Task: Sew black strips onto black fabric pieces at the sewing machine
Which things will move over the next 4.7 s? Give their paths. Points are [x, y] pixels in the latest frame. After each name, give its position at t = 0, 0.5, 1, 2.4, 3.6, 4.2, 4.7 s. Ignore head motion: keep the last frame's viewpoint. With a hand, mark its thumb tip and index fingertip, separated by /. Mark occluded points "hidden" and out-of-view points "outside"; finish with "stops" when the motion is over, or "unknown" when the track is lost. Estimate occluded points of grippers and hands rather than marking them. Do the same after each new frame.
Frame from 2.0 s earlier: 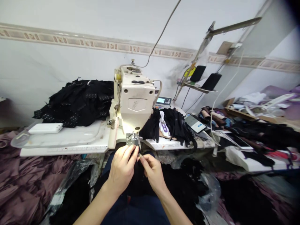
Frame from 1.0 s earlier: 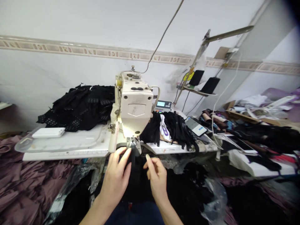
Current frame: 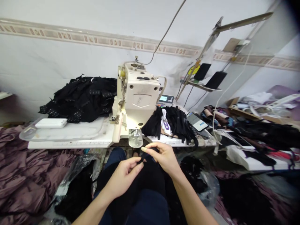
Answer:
black fabric garment piece: [143, 178] [147, 172] [145, 172] [141, 181] [145, 170] [141, 166] [141, 167]
black strip: [142, 156] [141, 140] [140, 133] hidden hidden hidden hidden
black strip: hidden hidden hidden hidden hidden [143, 123] [150, 118]
left hand: [144, 165]/[148, 161] [140, 158]/[142, 147] [142, 151]/[139, 141] [122, 165]/[120, 168] [139, 155]/[141, 142] [130, 181]/[136, 174] [131, 185]/[137, 178]
right hand: [144, 148]/[145, 149] [142, 131]/[141, 132] [140, 127]/[138, 126] [163, 165]/[167, 169] [143, 146]/[142, 149] [143, 129]/[139, 127] [150, 115]/[150, 118]

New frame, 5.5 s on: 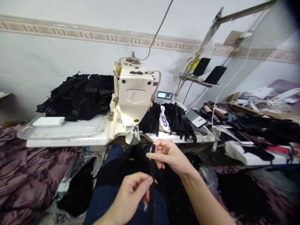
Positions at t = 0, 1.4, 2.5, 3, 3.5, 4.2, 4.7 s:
black fabric garment piece: [131, 167] [138, 168] [135, 169] [133, 171] [133, 168] [132, 168] [137, 168]
black strip: [152, 175] [136, 143] [139, 149] [136, 148] [130, 149] [134, 145] [137, 141]
left hand: [151, 179]/[156, 183] [127, 151]/[137, 144] [131, 147]/[141, 141] [129, 148]/[136, 139] [124, 147]/[127, 138] [129, 150]/[129, 147] [132, 148]/[134, 149]
right hand: [148, 156]/[152, 153] [133, 134]/[134, 137] [142, 144]/[140, 149] [137, 141]/[138, 145] [143, 143]/[144, 147] [138, 145]/[138, 140] [138, 132]/[139, 133]

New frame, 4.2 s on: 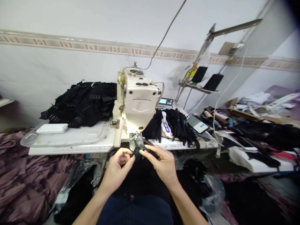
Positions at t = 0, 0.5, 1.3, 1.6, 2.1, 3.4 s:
black fabric garment piece: [139, 176] [143, 177] [145, 177] [137, 174] [135, 177] [145, 184]
black strip: [139, 152] [141, 148] [142, 138] hidden hidden hidden
left hand: [134, 157]/[133, 154] [137, 155]/[138, 157] [141, 155]/[142, 144] [122, 162]/[123, 157] [113, 159]/[114, 157] [139, 170]/[142, 166]
right hand: [143, 152]/[143, 147] [142, 138]/[143, 140] [139, 129]/[139, 129] [147, 137]/[144, 140] [144, 160]/[147, 162] [142, 154]/[143, 160]

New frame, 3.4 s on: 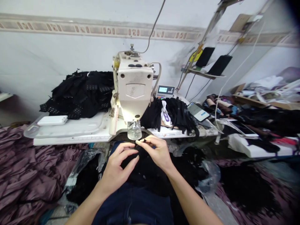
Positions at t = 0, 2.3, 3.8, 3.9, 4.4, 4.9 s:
black fabric garment piece: [142, 169] [136, 163] [140, 166] [143, 165] [147, 173] [147, 174]
left hand: [136, 156]/[139, 153] [120, 152]/[123, 152] [122, 158]/[120, 160] [126, 157]/[126, 157] [147, 167]/[148, 165] [146, 172]/[139, 173]
right hand: [139, 142]/[140, 147] [148, 165]/[154, 169] [161, 163]/[169, 165] [166, 158]/[173, 159] [154, 149]/[150, 150] [156, 158]/[163, 165]

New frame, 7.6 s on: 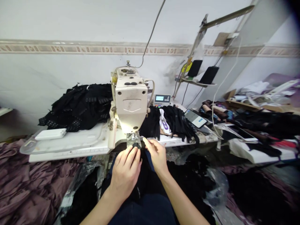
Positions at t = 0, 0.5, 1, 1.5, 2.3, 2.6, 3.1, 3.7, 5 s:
black fabric garment piece: [144, 176] [145, 173] [144, 172] [137, 169] [147, 182] [148, 192] [140, 187] [139, 178] [151, 171]
left hand: [139, 160]/[142, 150] [140, 157]/[141, 147] [140, 154]/[141, 145] [127, 151]/[132, 153] [157, 192]/[159, 193] [149, 177]/[149, 186] [140, 172]/[137, 182] [136, 160]/[140, 147] [117, 178]/[115, 180]
right hand: [144, 140]/[142, 143] [147, 149]/[149, 153] [147, 149]/[150, 153] [148, 151]/[158, 160] [152, 169]/[156, 168] [154, 182]/[151, 168] [139, 166]/[147, 169] [138, 142]/[141, 143] [163, 168]/[162, 169]

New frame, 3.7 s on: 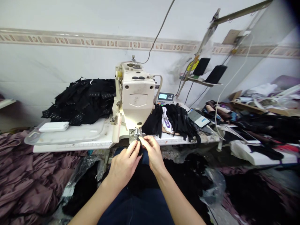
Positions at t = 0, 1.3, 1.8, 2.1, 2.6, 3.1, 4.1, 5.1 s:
black fabric garment piece: [143, 172] [153, 167] [149, 167] [145, 167] [138, 167] [138, 167] [141, 169] [142, 169]
black strip: hidden hidden hidden [176, 119] [183, 120] [185, 137] [144, 178] [140, 142]
left hand: [138, 156]/[142, 143] [119, 173]/[116, 174] unknown
right hand: [141, 138]/[143, 140] [163, 165]/[163, 166] [172, 136]/[173, 138] [175, 120]/[176, 120] [178, 118]/[178, 116] [181, 133]/[177, 126] [144, 179]/[145, 179] [141, 137]/[144, 141]

